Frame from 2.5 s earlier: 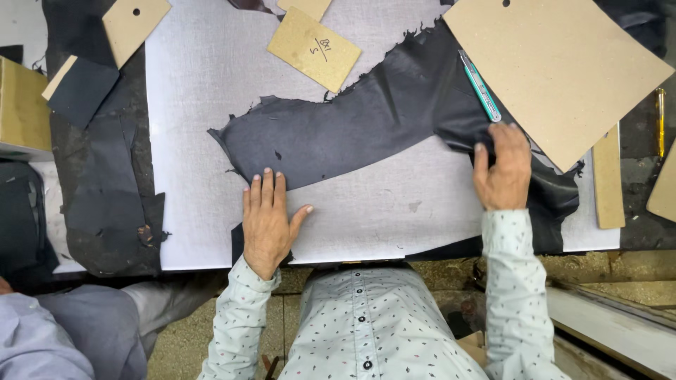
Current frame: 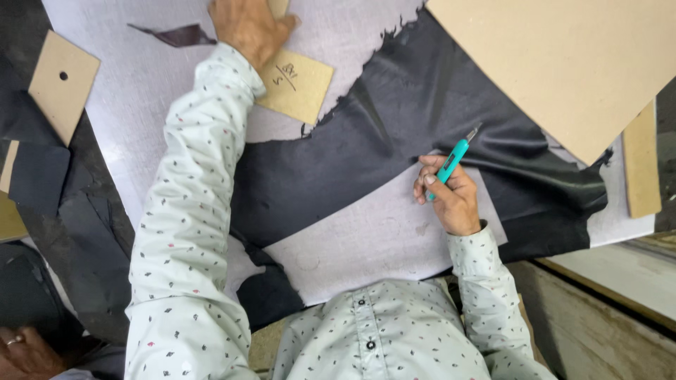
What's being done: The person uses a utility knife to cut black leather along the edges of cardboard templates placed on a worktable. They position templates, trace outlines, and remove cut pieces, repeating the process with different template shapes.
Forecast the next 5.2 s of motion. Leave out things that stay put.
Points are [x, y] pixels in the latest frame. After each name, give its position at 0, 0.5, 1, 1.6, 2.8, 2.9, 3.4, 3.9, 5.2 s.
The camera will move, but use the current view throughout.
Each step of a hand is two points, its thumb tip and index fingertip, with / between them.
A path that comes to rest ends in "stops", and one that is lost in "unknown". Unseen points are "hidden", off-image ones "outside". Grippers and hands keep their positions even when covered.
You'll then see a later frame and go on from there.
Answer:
teal utility knife: [452, 161] [577, 214] [554, 183] [477, 246] [505, 258] [514, 272] hidden hidden [417, 237]
ragged black leather hide: [396, 121] [403, 124] [400, 132] [341, 175] [317, 177] [314, 180] [324, 171] stops
right hand: [428, 178]/[424, 160] [532, 208]/[563, 193] [555, 188]/[561, 184] [484, 242]/[484, 233] [493, 244]/[493, 237] [485, 254]/[477, 248] outside outside [343, 228]/[332, 208]

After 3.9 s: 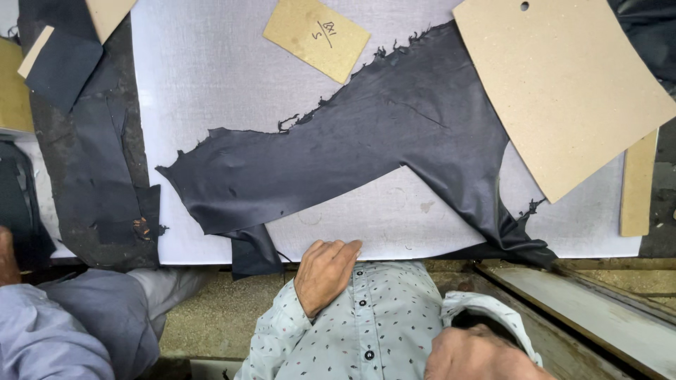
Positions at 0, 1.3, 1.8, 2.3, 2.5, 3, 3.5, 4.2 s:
teal utility knife: hidden [499, 134] [517, 101] [529, 80] [533, 73] [524, 177] [378, 226] [442, 163]
ragged black leather hide: [375, 132] [375, 132] [375, 132] [375, 132] [369, 133] [358, 144] [315, 119] [315, 119]
rectangular cardboard cuff template: hidden hidden outside outside [470, 10] [472, 110] [357, 157] [332, 158]
left hand: [355, 255]/[357, 244] [354, 234]/[350, 226] [324, 215]/[321, 208] [279, 220]/[272, 211] [246, 228]/[206, 219] [242, 232]/[223, 229] [239, 250]/[205, 243] [278, 226]/[265, 209]
right hand: outside [429, 129]/[420, 115] unknown

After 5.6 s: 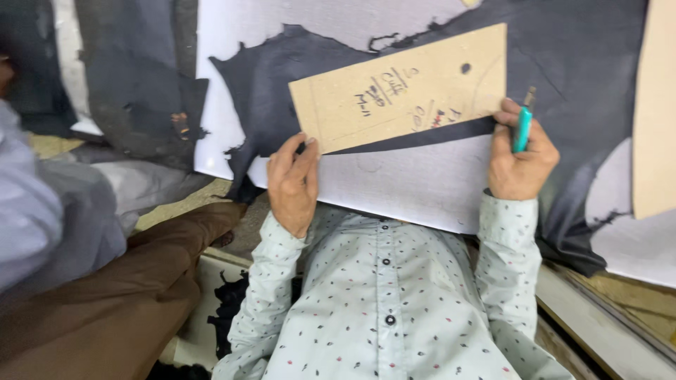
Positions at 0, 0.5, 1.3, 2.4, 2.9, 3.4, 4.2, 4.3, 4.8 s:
teal utility knife: [524, 123] [380, 310] [508, 134] [517, 185] [503, 140] [500, 137] [490, 134] [491, 134] [498, 130]
rectangular cardboard cuff template: [401, 90] [355, 136] [401, 91] [393, 121] [397, 93] [397, 90] stops
left hand: [315, 158]/[311, 140] [323, 161]/[321, 142] [319, 156]/[312, 143] [309, 167]/[287, 143] [312, 160]/[289, 136] stops
right hand: [504, 128]/[500, 117] [388, 248]/[388, 240] [505, 145]/[491, 132] [492, 183]/[486, 176] [499, 146]/[490, 135] [495, 146]/[485, 138] [488, 145]/[485, 141] [489, 145]/[485, 141] [492, 142]/[483, 135]

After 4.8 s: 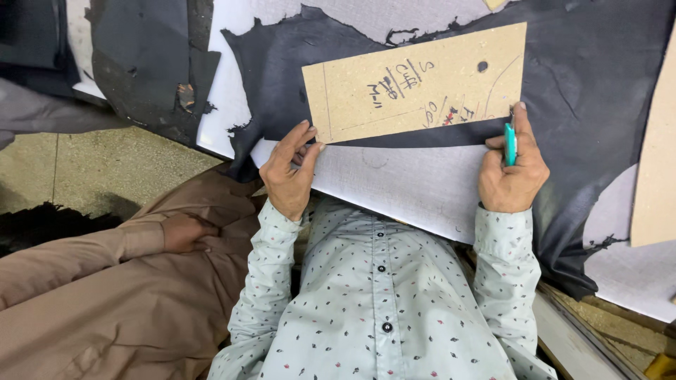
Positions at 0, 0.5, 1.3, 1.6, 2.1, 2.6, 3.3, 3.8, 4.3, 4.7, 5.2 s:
teal utility knife: [510, 140] [508, 139] [537, 174] [524, 173] [420, 151] [390, 152] [618, 121] [542, 101] [528, 63] [536, 171] [400, 74]
left hand: [320, 146]/[303, 122] [318, 145]/[303, 123] [362, 151]/[363, 127] [371, 137]/[377, 106] [344, 111]/[398, 74] [356, 112]/[415, 71] [338, 116]/[398, 77] [345, 112]/[404, 73] [344, 117]/[404, 75] [349, 113]/[407, 70] [419, 185]/[403, 110]
right hand: [502, 152]/[494, 144] [503, 149]/[495, 140] [540, 185]/[536, 169] [527, 178]/[528, 165] [424, 161]/[416, 145] [344, 159]/[334, 146] [568, 133]/[553, 116] [533, 100]/[551, 83] [529, 75]/[540, 54] [533, 168]/[545, 155] [401, 78]/[391, 61]

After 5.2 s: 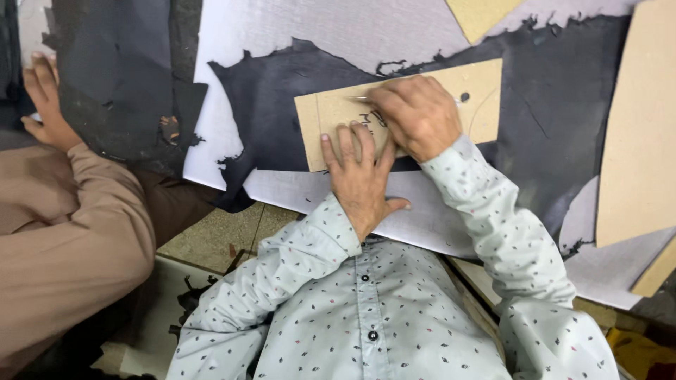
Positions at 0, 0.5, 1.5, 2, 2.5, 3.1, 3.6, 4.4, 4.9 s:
teal utility knife: [386, 103] [387, 90] [360, 181] [383, 217] [402, 248] [425, 266] [473, 253] [479, 250] [485, 249]
rectangular cardboard cuff template: [399, 114] [399, 114] [399, 114] [399, 114] [403, 114] [444, 204] [487, 199] [491, 198] [496, 198]
rectangular black leather cuff piece: hidden hidden hidden hidden hidden [361, 116] [374, 113] [376, 114] [318, 108]
left hand: [404, 202]/[387, 134] [411, 209]/[383, 143] [354, 112]/[387, 92] [78, 41]/[44, 6] [370, 167]/[390, 111] [354, 222]/[357, 173] [317, 123]/[299, 78] [317, 117]/[310, 111] [280, 121]/[275, 107]
right hand: [386, 107]/[378, 93] [349, 110]/[333, 86] [356, 174]/[364, 159] [310, 151]/[311, 139] [405, 234]/[420, 224] [426, 236]/[435, 227] [477, 224]/[481, 222] [482, 221]/[487, 219] [487, 221]/[490, 219]

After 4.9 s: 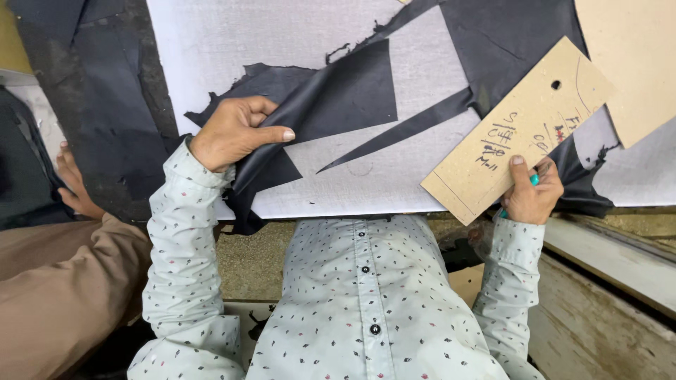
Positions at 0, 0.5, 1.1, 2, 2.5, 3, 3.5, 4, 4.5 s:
teal utility knife: [526, 186] [420, 196] [409, 186] [629, 110] [647, 108] outside [574, 253] [502, 325] [453, 374]
ragged black leather hide: [491, 47] [491, 47] [491, 47] [532, 50] [539, 45] [553, 50] [559, 49] [575, 73] [561, 126]
rectangular cardboard cuff template: [518, 131] [394, 139] [118, 25] outside stops
large flared cardboard template: [634, 58] [634, 58] [634, 58] outside outside outside [663, 129] [524, 320] [511, 368]
rectangular black leather cuff piece: [317, 111] [318, 130] outside outside stops
left hand: [289, 135]/[280, 125] [285, 139]/[298, 133] outside outside outside outside outside outside [518, 70]/[507, 54]
right hand: [517, 157]/[521, 155] [412, 163]/[410, 154] [387, 176]/[386, 173] [604, 83]/[653, 52] [649, 78]/outside outside [598, 227]/[595, 237] [514, 286]/[508, 290] [487, 373]/[479, 375]

